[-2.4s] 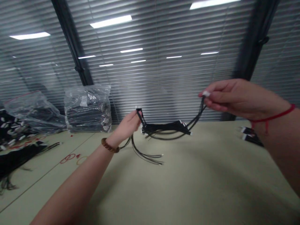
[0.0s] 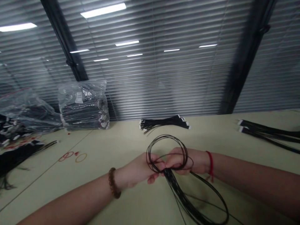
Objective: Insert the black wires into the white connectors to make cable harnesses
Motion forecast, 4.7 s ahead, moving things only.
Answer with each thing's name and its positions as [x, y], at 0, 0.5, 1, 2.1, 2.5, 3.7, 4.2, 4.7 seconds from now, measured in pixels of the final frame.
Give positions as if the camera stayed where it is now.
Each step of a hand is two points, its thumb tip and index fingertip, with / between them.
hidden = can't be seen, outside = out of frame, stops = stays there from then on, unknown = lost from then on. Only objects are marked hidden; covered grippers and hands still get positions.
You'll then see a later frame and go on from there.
black wire harness with white connectors: [171, 178] [170, 183] [169, 180] [162, 168] [159, 162] [159, 170] [163, 173] [163, 178]
left hand: [168, 163]/[163, 170] [164, 171]/[165, 172] [166, 175]/[166, 172] [162, 157]/[162, 156] [157, 152]/[156, 147] [160, 159]/[160, 155] [161, 162]/[162, 157] [160, 167]/[164, 160]
right hand: [161, 163]/[173, 170] [179, 180]/[166, 170] [162, 164]/[171, 168] [176, 162]/[181, 162] unknown

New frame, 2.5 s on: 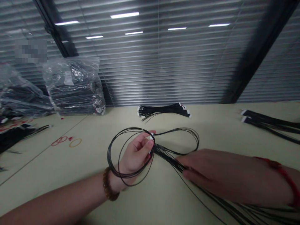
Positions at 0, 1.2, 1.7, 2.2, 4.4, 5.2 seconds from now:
black wire harness with white connectors: [159, 152] [160, 162] [164, 165] [165, 172] [164, 165] [164, 170]
left hand: [158, 140]/[156, 134] [161, 149]/[161, 143] [163, 153]/[163, 145] [162, 159]/[166, 149] [161, 149]/[160, 143] [164, 155]/[164, 150]

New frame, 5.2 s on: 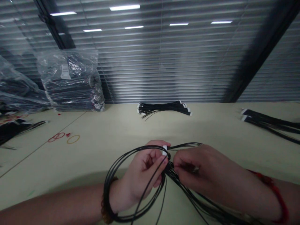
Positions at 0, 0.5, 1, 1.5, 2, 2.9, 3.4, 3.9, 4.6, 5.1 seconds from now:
black wire harness with white connectors: [170, 171] [172, 170] [174, 172] [175, 177] [176, 177] [170, 168] [169, 166] [171, 168] [173, 175] [174, 175]
left hand: [170, 155]/[169, 149] [170, 156]/[169, 150] [170, 157]/[168, 147] [175, 163]/[174, 154] [175, 160]/[175, 155] [171, 154]/[165, 143] [166, 150]/[163, 141] [168, 154]/[166, 144] [170, 158]/[168, 149] [168, 160]/[169, 150]

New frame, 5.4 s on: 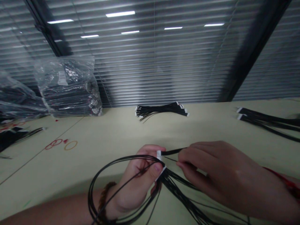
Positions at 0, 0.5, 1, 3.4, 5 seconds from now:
black wire harness with white connectors: [166, 178] [167, 179] [164, 166] [167, 172] [170, 183]
left hand: [162, 164]/[162, 153] [167, 164]/[167, 157] [162, 152]/[158, 145] [163, 157]/[161, 150] [169, 168]/[168, 163]
right hand: [182, 163]/[185, 170] [178, 160]/[178, 166] [193, 179]/[205, 196] [212, 124]/[210, 136] [175, 165]/[174, 169]

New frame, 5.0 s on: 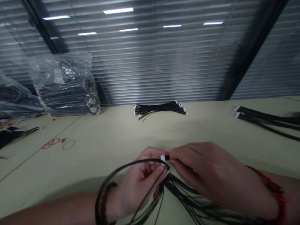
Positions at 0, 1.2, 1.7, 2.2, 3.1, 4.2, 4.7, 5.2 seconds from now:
black wire harness with white connectors: [170, 182] [160, 165] [159, 166] [162, 167] [164, 173] [163, 166] [162, 168] [162, 165]
left hand: [169, 167]/[167, 162] [158, 151]/[154, 143] [156, 151]/[152, 142] [159, 154]/[156, 145] [161, 160]/[159, 150] [160, 152]/[158, 146] [162, 153]/[158, 146] [160, 151]/[157, 145]
right hand: [175, 163]/[174, 167] [171, 165]/[175, 179] [210, 139]/[209, 169] unknown

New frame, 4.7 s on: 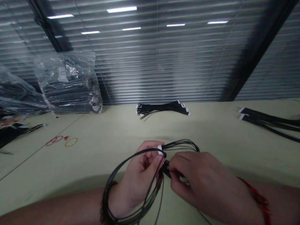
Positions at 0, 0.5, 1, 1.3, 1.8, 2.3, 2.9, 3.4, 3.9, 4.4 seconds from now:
black wire harness with white connectors: [166, 169] [166, 166] [169, 170] [170, 174] [172, 179] [160, 157] [165, 164] [161, 162] [165, 166] [169, 173]
left hand: [166, 154]/[162, 146] [164, 152]/[160, 145] [166, 158]/[163, 148] [165, 163]/[164, 153] [174, 171]/[172, 161] [156, 143]/[154, 137] [161, 151]/[157, 144] [159, 148]/[154, 140] [161, 153]/[158, 143] [163, 161]/[164, 150]

